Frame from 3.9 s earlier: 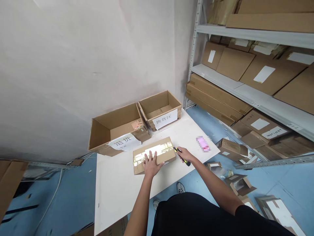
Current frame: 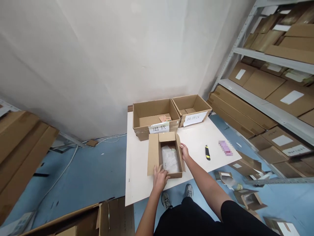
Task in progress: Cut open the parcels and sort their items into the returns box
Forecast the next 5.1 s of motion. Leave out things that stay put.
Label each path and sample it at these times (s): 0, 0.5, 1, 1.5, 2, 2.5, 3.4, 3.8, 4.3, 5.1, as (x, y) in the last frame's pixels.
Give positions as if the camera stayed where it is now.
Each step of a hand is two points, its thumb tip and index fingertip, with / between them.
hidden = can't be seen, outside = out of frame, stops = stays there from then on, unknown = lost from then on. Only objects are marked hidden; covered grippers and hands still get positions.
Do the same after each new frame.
taped cardboard parcel, larger: (168, 156) (160, 160) (163, 159) (159, 160) (136, 160) (137, 161) (135, 163) stops
green paperback book: hidden hidden hidden hidden (181, 147) (179, 159) (176, 162) (175, 159) (176, 159) (180, 135)
translucent white wrapping sheet: (170, 159) (158, 164) (161, 165) (158, 165) (182, 140) (181, 149) (177, 148) (191, 147) stops
left hand: (169, 176)/(169, 175) (164, 182)/(162, 179) (165, 180)/(163, 181) (161, 179)/(161, 182) (137, 182)/(137, 183) (165, 160)/(162, 151) (168, 167)/(168, 167) (178, 162)/(175, 162) (183, 158)/(181, 158) (191, 139)/(183, 133)
right hand: (180, 146)/(180, 144) (158, 155)/(156, 153) (158, 165)/(157, 153) (158, 162)/(157, 157) (178, 137)/(180, 134) (178, 151)/(176, 146) (181, 161)/(178, 157) (199, 151)/(199, 145) (189, 163)/(184, 157) (206, 136)/(199, 130)

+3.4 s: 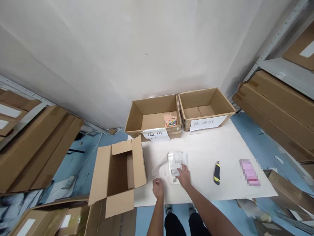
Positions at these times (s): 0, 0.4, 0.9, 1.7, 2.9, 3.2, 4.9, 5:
green paperback book: (178, 168) (177, 164) (178, 165) (182, 143) (172, 138) (177, 135) (161, 118) (161, 118)
translucent white wrapping sheet: (168, 167) (183, 173) (183, 173) (183, 173) (183, 173) (183, 173) (181, 163) (185, 166)
left hand: (161, 179)/(162, 178) (175, 175)/(172, 173) (180, 174)/(177, 172) (182, 167)/(176, 152) (186, 160)/(182, 150) (172, 153)/(169, 137) (183, 175)/(184, 167) (186, 179)/(188, 171)
right hand: (178, 174)/(176, 169) (203, 169)/(205, 160) (187, 181)/(183, 169) (207, 167)/(201, 151) (188, 169)/(186, 149) (192, 147)/(189, 139) (191, 166)/(192, 164) (189, 166)/(190, 163)

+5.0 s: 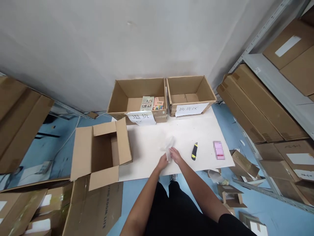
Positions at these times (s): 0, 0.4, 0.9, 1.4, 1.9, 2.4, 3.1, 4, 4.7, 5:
taped cardboard parcel, larger: (104, 152) (110, 149) (121, 147) (151, 145) (242, 183) outside (244, 222) stops
translucent white wrapping sheet: (168, 148) (135, 144) (109, 152) (143, 157) (271, 221) outside hidden hidden hidden hidden
left hand: (168, 158)/(170, 151) (111, 166)/(115, 160) (104, 178)/(105, 173) (131, 188)/(134, 185) outside outside (173, 199)/(175, 189) outside outside (27, 233)/(12, 228)
right hand: (171, 148)/(172, 146) (136, 145)/(141, 144) (106, 166)/(102, 164) (150, 187)/(152, 183) outside outside (189, 196)/(191, 185) outside (1, 232)/outside (13, 224)/outside

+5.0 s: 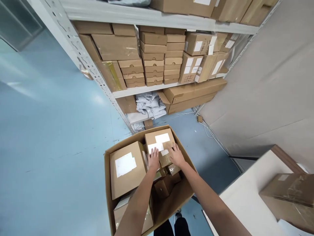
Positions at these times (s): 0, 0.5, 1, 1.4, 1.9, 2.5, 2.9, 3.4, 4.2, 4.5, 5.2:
small cardboard parcel with white label: (166, 154) (167, 154) (167, 158) (169, 155) (226, 192) outside outside outside outside outside outside
left hand: (159, 162)/(159, 149) (163, 164)/(161, 144) (162, 176)/(166, 153) (167, 182)/(172, 157) outside/(264, 220) outside outside outside outside outside outside
right hand: (170, 157)/(168, 145) (171, 161)/(170, 146) (175, 173)/(173, 155) (183, 178)/(181, 155) outside/(279, 223) outside outside outside outside outside outside

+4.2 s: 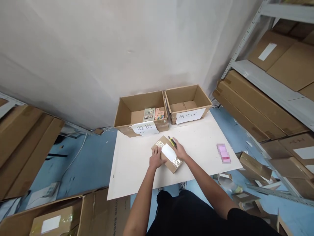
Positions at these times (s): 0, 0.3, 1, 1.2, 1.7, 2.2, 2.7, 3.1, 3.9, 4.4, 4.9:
black and yellow utility knife: (173, 143) (164, 146) (185, 162) (190, 168) (191, 149) (190, 144) (187, 148) (189, 151) (187, 145) (192, 141) (189, 137)
small cardboard parcel with white label: (168, 153) (168, 155) (167, 155) (170, 156) (170, 153) (171, 151) hidden hidden (169, 151) (179, 149) (170, 153)
left hand: (166, 161)/(161, 148) (166, 161)/(160, 147) (165, 160)/(161, 149) (167, 161)/(163, 149) (169, 159)/(162, 151) (176, 157)/(173, 148) unknown
right hand: (175, 147)/(174, 137) (164, 151)/(160, 143) (181, 172)/(177, 163) (190, 180)/(184, 172) (181, 152)/(191, 145) (192, 146)/(191, 139) (190, 151)/(188, 145) (191, 154)/(188, 148) (180, 149)/(190, 142) (185, 146)/(193, 138) (187, 139)/(192, 135)

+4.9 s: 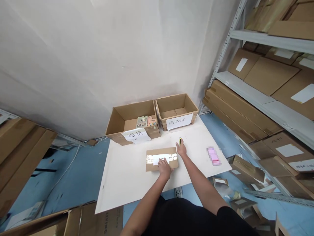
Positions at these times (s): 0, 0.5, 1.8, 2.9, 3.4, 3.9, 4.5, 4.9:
black and yellow utility knife: (180, 142) (182, 159) (175, 147) (136, 172) (136, 177) (133, 158) (135, 159) (136, 160)
small cardboard parcel with white label: (161, 159) (161, 158) (163, 158) (122, 169) (127, 167) (139, 169) stops
left hand: (173, 167)/(165, 157) (169, 165)/(166, 155) (162, 166)/(159, 158) unknown
right hand: (177, 143)/(182, 139) (180, 158)/(178, 152) (171, 145)/(174, 145) (134, 166)/(136, 165) (132, 171)/(136, 172) (133, 162)/(132, 154) (134, 161)/(133, 154) (134, 163)/(134, 156)

